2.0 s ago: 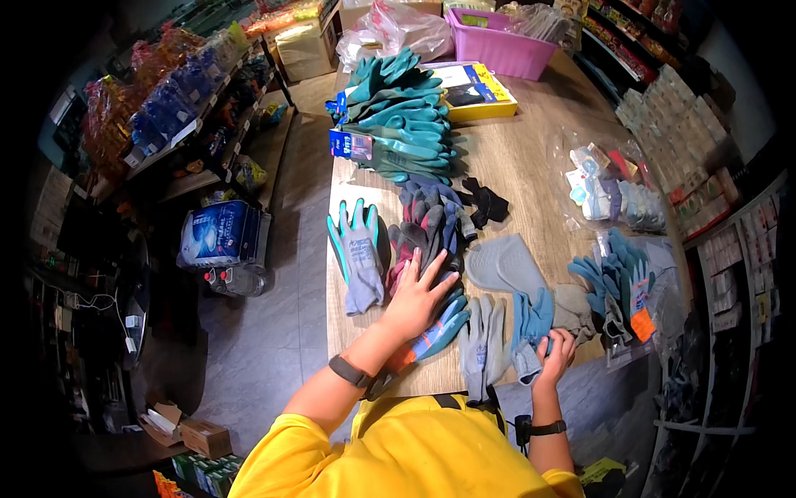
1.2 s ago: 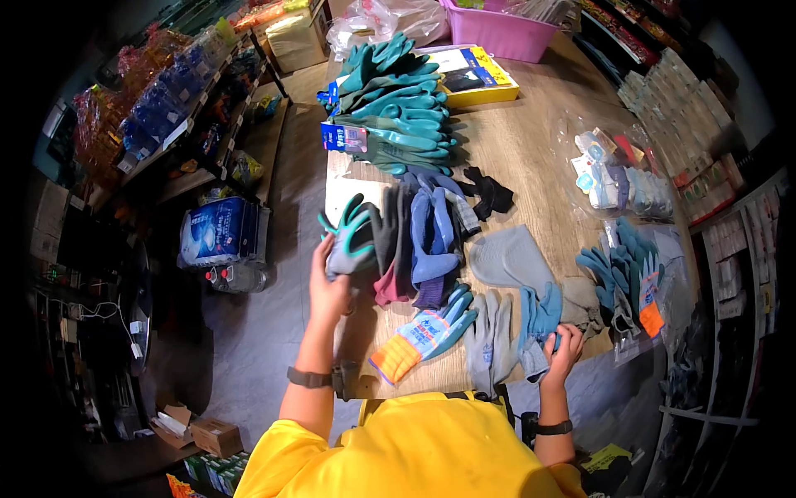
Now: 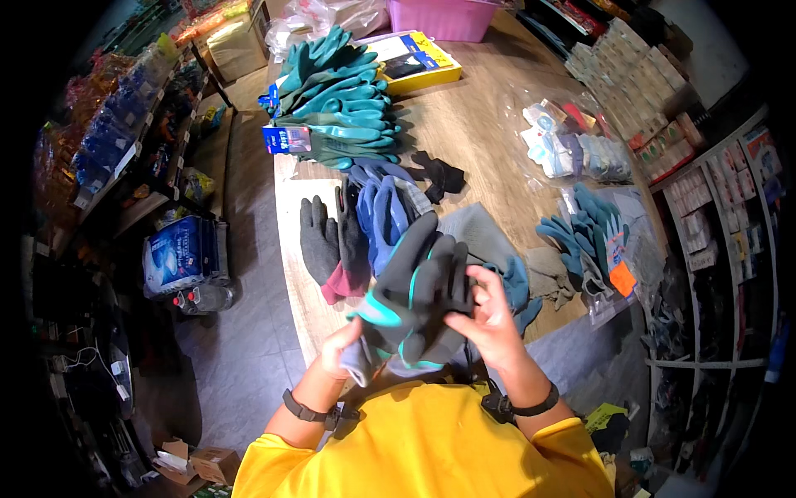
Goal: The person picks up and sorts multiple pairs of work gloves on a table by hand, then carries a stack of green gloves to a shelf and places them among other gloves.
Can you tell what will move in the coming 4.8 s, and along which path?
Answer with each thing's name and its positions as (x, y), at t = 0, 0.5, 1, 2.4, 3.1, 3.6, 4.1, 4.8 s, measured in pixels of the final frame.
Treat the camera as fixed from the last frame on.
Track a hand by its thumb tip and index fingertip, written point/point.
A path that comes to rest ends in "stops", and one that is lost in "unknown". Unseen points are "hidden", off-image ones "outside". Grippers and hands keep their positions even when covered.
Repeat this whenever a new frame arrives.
grey and mint glove pair: (410, 296) (428, 289) (445, 287) (506, 162) stops
blue glove with purple cuff: (377, 224) (377, 224) (377, 224) (339, 258) (327, 286) (336, 284) (322, 296) (399, 222)
blue glove with purple cuff: (393, 212) (393, 212) (393, 212) (393, 212) (382, 234) (436, 280) (365, 284) (414, 211)
left hand: (354, 319)/(391, 303) (416, 395)/(436, 319) (385, 343)/(403, 306) (341, 294)/(347, 275) (309, 295)/(324, 278) (315, 288)/(332, 276) (279, 298)/(336, 276) (366, 322)/(361, 285)
right hand: (446, 317)/(465, 267) (437, 318)/(445, 259) (459, 303)/(478, 251) (365, 318)/(337, 305) (409, 254)/(403, 230) (432, 272)/(420, 258) (390, 306)/(377, 287) (431, 228)/(435, 197)

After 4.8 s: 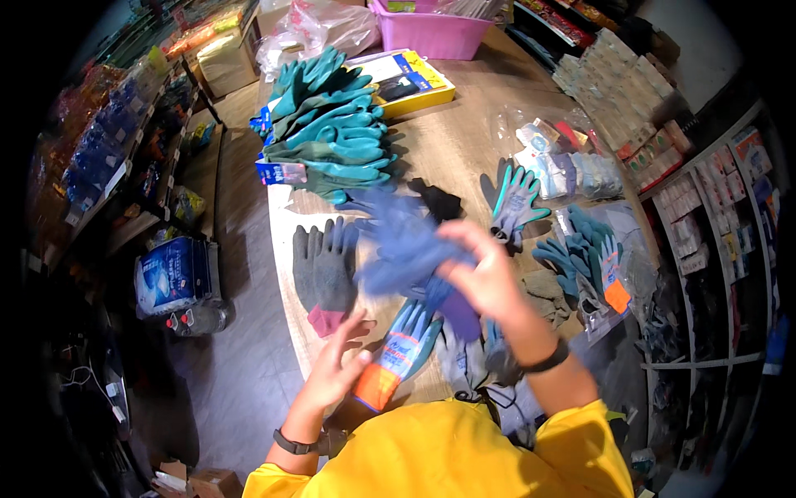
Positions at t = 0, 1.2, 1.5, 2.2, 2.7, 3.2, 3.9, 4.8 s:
blue glove with purple cuff: (404, 259) (481, 182) stops
blue glove with purple cuff: (420, 249) (485, 179) stops
navy and grey glove: hidden (344, 302) (333, 318) (348, 293) (364, 300) (346, 312) (499, 156) (442, 170)
navy and grey glove: (363, 202) (363, 202) (391, 214) (396, 310) (442, 244) (392, 313) (500, 147) (441, 163)
glove with orange cuff: (399, 350) (399, 350) (399, 350) (399, 350) (399, 350) (399, 350) (399, 350) (379, 350)
left hand: (372, 356)/(364, 318) (349, 310)/(370, 301) (320, 325)/(340, 318) (346, 316)/(387, 311) (348, 314)/(378, 312) (380, 329)/(383, 308) (349, 352)/(343, 330) (349, 307)/(338, 270)
right hand: (436, 264)/(439, 232) (392, 283)/(395, 268) (416, 229)/(421, 215) (407, 388)/(388, 369) (422, 333)/(400, 302) (420, 351)/(423, 302) (503, 151)/(508, 136) (417, 342)/(387, 313)

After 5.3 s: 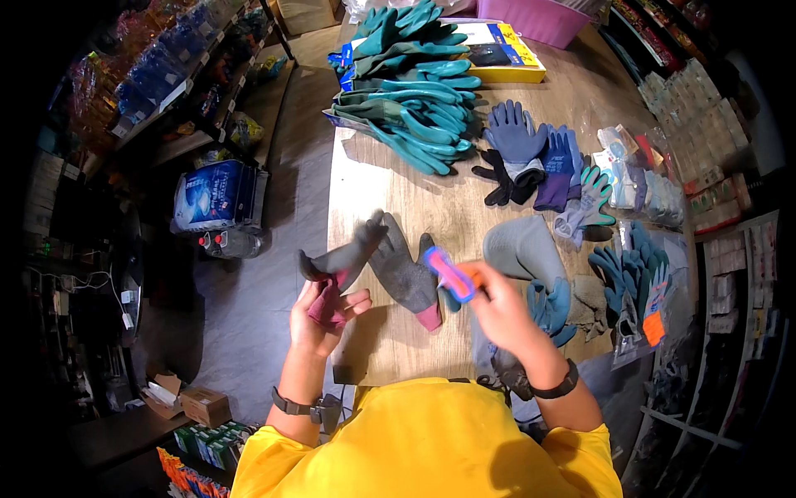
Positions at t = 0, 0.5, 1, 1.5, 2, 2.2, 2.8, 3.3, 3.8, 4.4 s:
red glove with charcoal palm: (340, 268) (401, 246) (386, 220) (422, 312) (428, 301) (412, 286) (644, 239) (593, 213) (597, 230) (597, 230)
red glove with charcoal palm: (404, 270) (404, 270) (447, 268) (479, 267) (473, 283) (451, 307) (630, 248) (585, 229) (593, 237) (593, 237)
glove with orange cuff: (448, 275) (439, 327) (426, 319) (426, 319) (426, 319) (426, 319) (426, 319) (426, 319) (426, 319) (425, 297)
glove with orange cuff: (654, 309) (654, 309) (654, 309) (654, 309) (654, 309) (654, 309) (654, 309) (654, 309) (654, 309) (656, 287)
left hand: (314, 276)/(330, 265) (411, 288)/(399, 253) (359, 263)/(365, 227) (409, 310)/(417, 272) (437, 319)/(423, 274) (410, 310)/(404, 271) (380, 291)/(379, 272) (367, 301)/(368, 281) (424, 346)/(436, 313) (449, 335)/(451, 293)
right hand: (461, 294)/(451, 275) (464, 353)/(453, 345) (481, 352)/(479, 341) (448, 295)/(460, 270) (445, 287)/(477, 238) (449, 291)/(463, 254) (642, 235)/(664, 219) (581, 217)/(603, 202) (552, 349)/(568, 322) (641, 301)/(655, 289)

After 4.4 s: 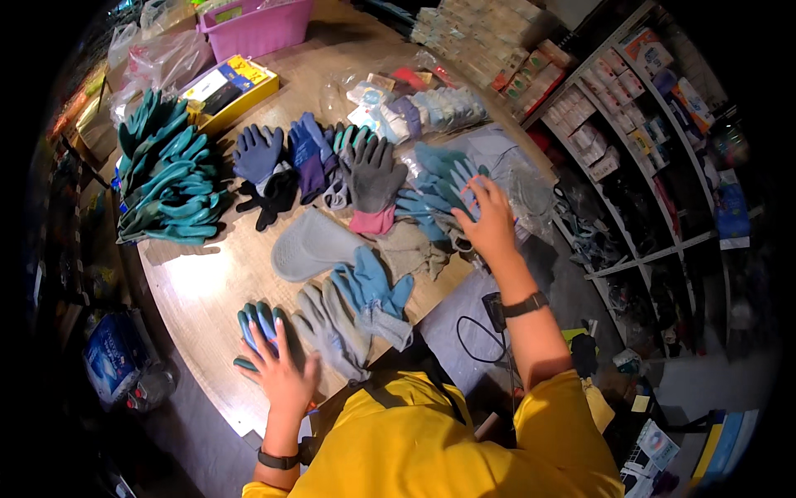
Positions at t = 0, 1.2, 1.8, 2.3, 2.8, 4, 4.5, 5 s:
glove with orange cuff: (264, 339) (448, 284) (396, 341) (375, 348) (397, 306) (333, 356) (361, 359) (384, 349)
glove with orange cuff: (470, 187) (484, 257) (418, 333) (394, 340) (414, 297) (345, 350) (371, 353) (392, 343)
teal-blue glove with grey cuff: (442, 174) (442, 174) (461, 179) (523, 195) (541, 243) (495, 262) (524, 234) (546, 203)
teal-blue glove with grey cuff: hidden hidden (518, 187) (518, 187) (518, 187) (482, 189) (505, 171) (540, 146)
left hand: (305, 357)/(277, 323) (488, 315)/(431, 280) (400, 350)/(371, 334) (367, 353)/(354, 331) (385, 308)/(368, 294) (320, 364)/(308, 347) (353, 366)/(335, 351) (372, 359)/(354, 345)
right hand: (462, 209)/(470, 190) (496, 310)/(486, 287) (512, 173)/(500, 175) (528, 212)/(536, 211) (549, 231)/(548, 208) (481, 240)/(489, 228) (533, 187)/(522, 185) (550, 166)/(546, 160)

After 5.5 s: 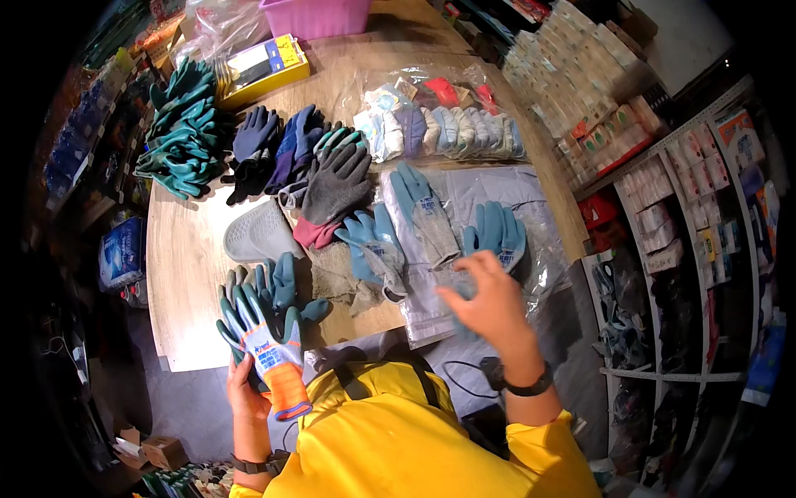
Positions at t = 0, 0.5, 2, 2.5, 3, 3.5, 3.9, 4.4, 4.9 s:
glove with orange cuff: (261, 352) (236, 357) (489, 269) (463, 290) stops
glove with orange cuff: (270, 352) (240, 356) (520, 253) (485, 267) stops
teal-blue glove with grey cuff: (463, 311) (434, 280) (524, 359) (497, 364) (355, 268) (300, 292) (296, 302) (586, 226) (500, 247)
teal-blue glove with grey cuff: (373, 249) (387, 235) (425, 201) stops
teal-blue glove with grey cuff: (286, 293) (286, 293) (286, 293) (286, 293) (286, 293) (286, 293) (282, 302) (571, 239) (494, 252)
left hand: (248, 356)/(247, 336) (223, 360)/(222, 341) (493, 244)/(476, 222) (448, 305)/(439, 280) (244, 341)/(234, 314) (260, 355)/(251, 322) (261, 357)/(254, 323) (262, 336)/(255, 306) (258, 332)/(249, 304)
right hand: (440, 290)/(460, 270) (417, 228)/(422, 219) (552, 363)/(546, 351) (521, 363)/(522, 351) (346, 331)/(339, 321) (286, 345)/(280, 324) (304, 338)/(301, 316) (570, 303)/(591, 264) (488, 304)/(495, 269)

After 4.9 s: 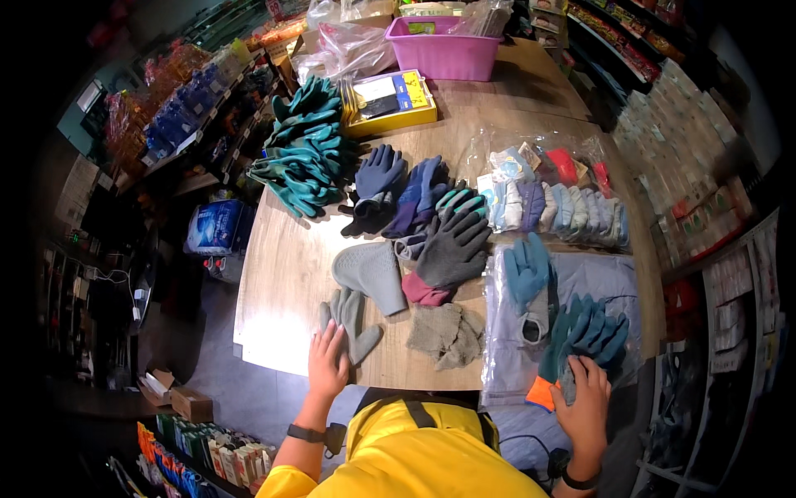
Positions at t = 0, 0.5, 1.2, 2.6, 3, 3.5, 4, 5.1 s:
plain grey work glove: (347, 324) (347, 324) (262, 382) (241, 268) (285, 298) (270, 287) stops
stack of green rubber gloves: (302, 147) (302, 147) (302, 147) (302, 147) (302, 147) (316, 130) (329, 139) (337, 157)
green rubber glove pair with label: hidden hidden hidden hidden hidden hidden (318, 139) (271, 194)
left hand: (343, 354)/(342, 328) (353, 357)/(345, 327) (235, 390)/(247, 378) (206, 219)/(211, 221) (233, 169)/(239, 169) (290, 131)/(304, 116) (304, 120)/(314, 110) (309, 104)/(319, 86)
right hand: (558, 390)/(575, 360) (579, 388)/(588, 372) (255, 398)/(265, 378) (236, 272)/(256, 265) (282, 312)/(297, 321) (276, 148)/(294, 141) (278, 159)/(290, 153) (231, 207)/(247, 216)

